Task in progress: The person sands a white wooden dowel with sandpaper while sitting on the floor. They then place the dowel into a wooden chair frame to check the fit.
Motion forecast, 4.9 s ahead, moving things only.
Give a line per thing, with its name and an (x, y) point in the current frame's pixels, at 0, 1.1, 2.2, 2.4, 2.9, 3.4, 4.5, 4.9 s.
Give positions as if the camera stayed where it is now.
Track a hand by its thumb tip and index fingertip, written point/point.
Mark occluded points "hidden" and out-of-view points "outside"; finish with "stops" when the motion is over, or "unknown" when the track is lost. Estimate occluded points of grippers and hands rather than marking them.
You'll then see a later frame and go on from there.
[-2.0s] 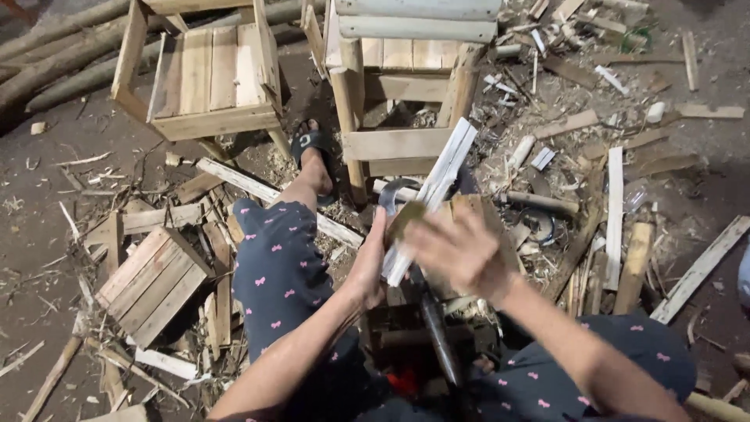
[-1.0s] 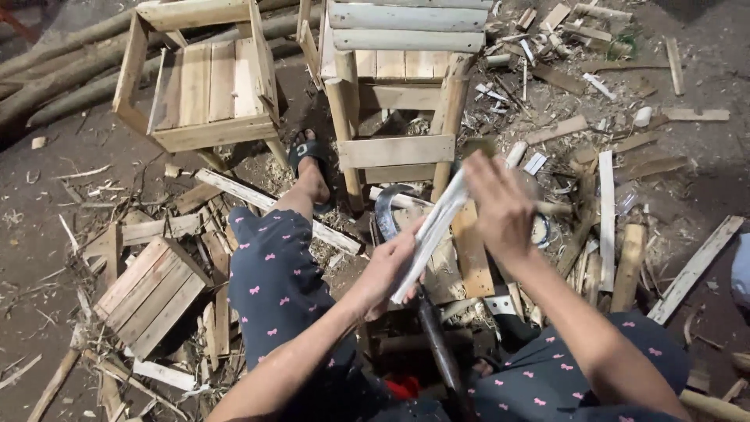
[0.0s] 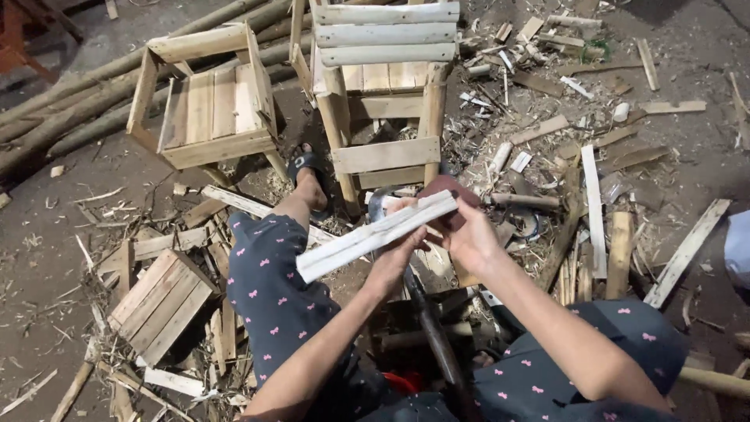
white wooden slat: (377, 237) (404, 264) (397, 281) (393, 295) (392, 296) (385, 273) (436, 172) (442, 167)
sandpaper piece: (445, 197) (419, 213) (417, 229) (416, 233) (437, 205) (475, 169) (488, 121) (525, 94)
left hand: (427, 228)/(421, 211) (419, 247)/(423, 222) (412, 281)/(415, 234) (409, 289)/(406, 238) (402, 295)/(399, 240) (401, 264)/(401, 219) (409, 238)/(423, 174) (389, 236)/(409, 177)
right hand: (461, 193)/(445, 198) (440, 222)/(419, 214) (433, 242)/(407, 234) (432, 246)/(408, 239) (430, 226)/(425, 204) (497, 168)/(475, 152) (479, 161)/(466, 137) (521, 123)/(512, 95)

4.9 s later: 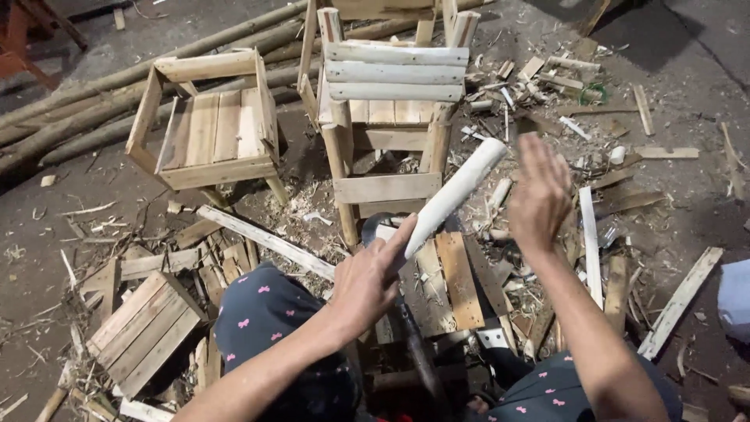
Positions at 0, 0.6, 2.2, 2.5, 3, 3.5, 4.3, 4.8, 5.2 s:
white wooden slat: (443, 205) (433, 213) (437, 228) (439, 227) (428, 226) (434, 229) (436, 213) (432, 220) (433, 221)
sandpaper piece: (527, 138) (445, 185) (498, 155) (507, 156) (446, 210) (491, 165) (523, 151) (489, 166) (471, 177)
left hand: (387, 270)/(409, 214) (399, 277)/(416, 215) (415, 280)/(424, 234) (412, 283)/(424, 239) (408, 279)/(424, 235) (410, 281)/(425, 237) (402, 287)/(419, 229) (388, 284)/(408, 228) (368, 268)/(409, 226)
right hand: (522, 165)/(515, 138) (446, 228)/(440, 183) (479, 185)/(476, 164) (490, 184)/(485, 158) (468, 213)/(448, 200) (484, 207)/(470, 174) (512, 189)/(503, 165) (494, 189)/(475, 167) (470, 203)/(454, 186)

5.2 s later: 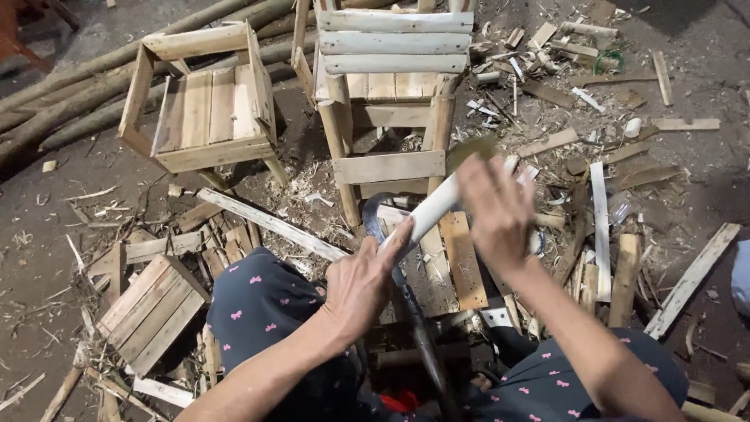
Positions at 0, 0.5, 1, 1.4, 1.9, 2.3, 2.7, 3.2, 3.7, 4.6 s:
white wooden slat: (434, 209) (430, 211) (419, 211) (423, 187) (386, 178) (369, 189) (356, 193) (351, 196) (347, 195) (374, 207)
sandpaper piece: (473, 161) (489, 151) (471, 168) (489, 144) (439, 214) (421, 215) (410, 215) (399, 216) (407, 225) (420, 186)
left hand: (367, 258)/(408, 215) (358, 244)/(388, 208) (366, 230)/(380, 201) (403, 263)/(405, 218) (391, 241)/(395, 227) (367, 231)/(370, 213) (360, 232)/(363, 213) (353, 238)/(356, 211) (350, 233)/(357, 210) (379, 238)/(385, 220)
right hand: (473, 188)/(456, 170) (483, 169)/(464, 151) (470, 189)/(449, 175) (488, 175)/(473, 160) (488, 180)/(477, 163) (434, 221)/(444, 186) (443, 202)/(440, 198) (417, 215)/(412, 219) (413, 230)/(416, 229) (445, 189)/(439, 172)

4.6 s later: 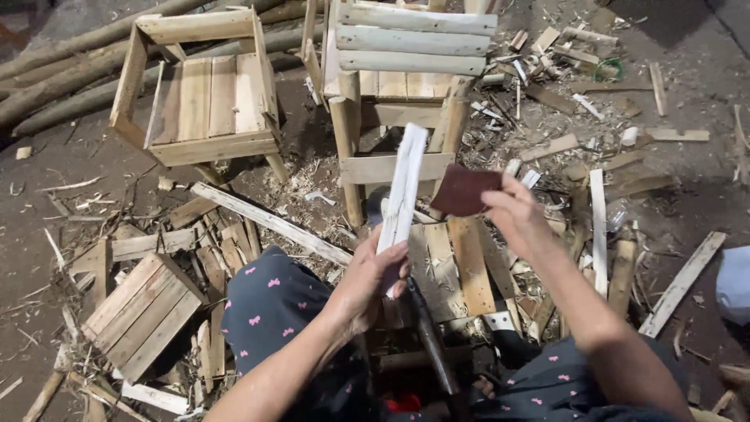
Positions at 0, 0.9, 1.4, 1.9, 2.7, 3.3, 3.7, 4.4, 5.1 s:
white wooden slat: (400, 206) (443, 202) (451, 211) (446, 219) (443, 219) (445, 218) (442, 219) (446, 219) (449, 220)
sandpaper piece: (466, 191) (510, 230) (496, 215) (484, 213) (482, 199) (471, 209) (477, 201) (460, 232) (512, 184)
left hand: (408, 240)/(408, 220) (435, 264)/(438, 230) (441, 274)/(448, 237) (436, 272)/(441, 232) (431, 272)/(435, 234) (433, 275)/(436, 231) (430, 274)/(435, 233) (433, 274)/(435, 234) (433, 277)/(439, 237)
right hand: (470, 190)/(463, 172) (475, 210)/(474, 191) (462, 210)/(475, 196) (462, 200)/(455, 187) (465, 201)/(453, 185) (466, 202)/(447, 191) (458, 205)/(450, 194) (447, 243)/(445, 208) (484, 181)/(483, 167)

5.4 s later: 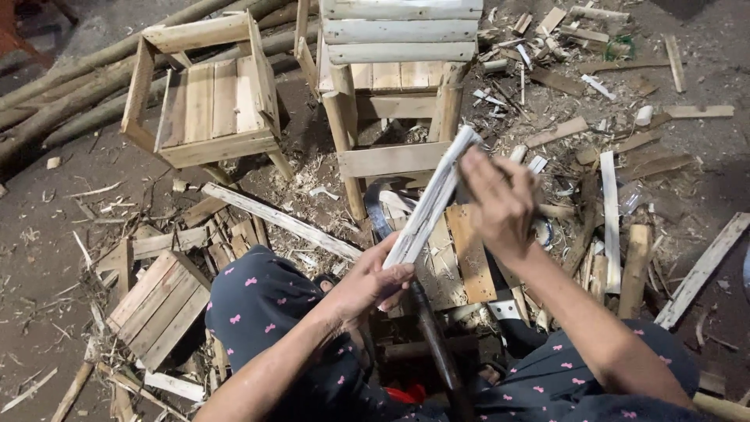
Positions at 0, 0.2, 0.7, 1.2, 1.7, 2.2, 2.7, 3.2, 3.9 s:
sandpaper piece: (471, 168) (499, 153) (473, 172) (485, 168) (451, 193) (474, 161) (441, 206) (448, 193) (465, 184)
left hand: (414, 267)/(423, 228) (412, 271)/(422, 232) (400, 281)/(412, 223) (375, 250)/(410, 213) (379, 237)/(402, 215) (390, 262)/(397, 219) (402, 266)/(403, 224) (413, 257)/(417, 217) (412, 257)/(414, 215)
right hand: (467, 172)/(460, 159) (492, 155)/(487, 142) (484, 172)/(465, 157) (485, 164)/(475, 150) (463, 187)/(441, 177) (456, 178)/(460, 156) (438, 206)/(429, 197) (462, 194)/(436, 181) (464, 197)/(445, 191)

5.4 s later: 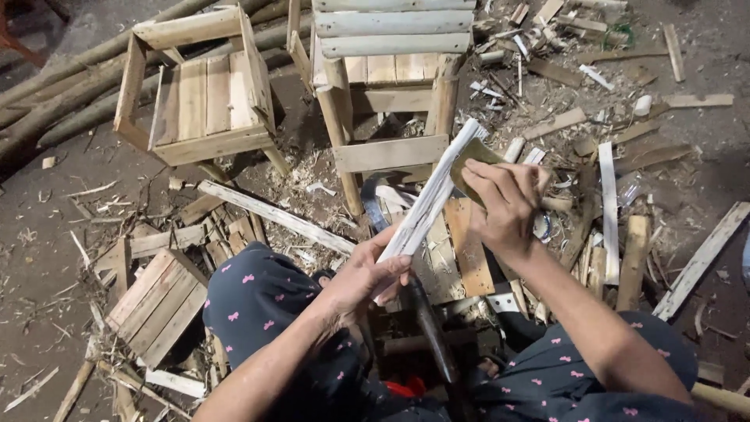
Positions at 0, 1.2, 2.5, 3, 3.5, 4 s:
white wooden slat: (424, 209) (425, 211) (427, 209) (433, 204) (385, 182) (337, 213)
sandpaper piece: (476, 170) (446, 191) (457, 165) (525, 138) (463, 172) (438, 224)
left hand: (411, 259)/(414, 218) (411, 261)/(415, 221) (411, 262)/(414, 215) (409, 258)/(419, 223) (401, 243)/(388, 213) (395, 229)/(380, 209)
right hand: (478, 172)/(468, 167) (449, 195)/(440, 202) (455, 187)/(445, 184) (521, 158)/(518, 134) (474, 170)/(467, 158) (457, 227)/(438, 207)

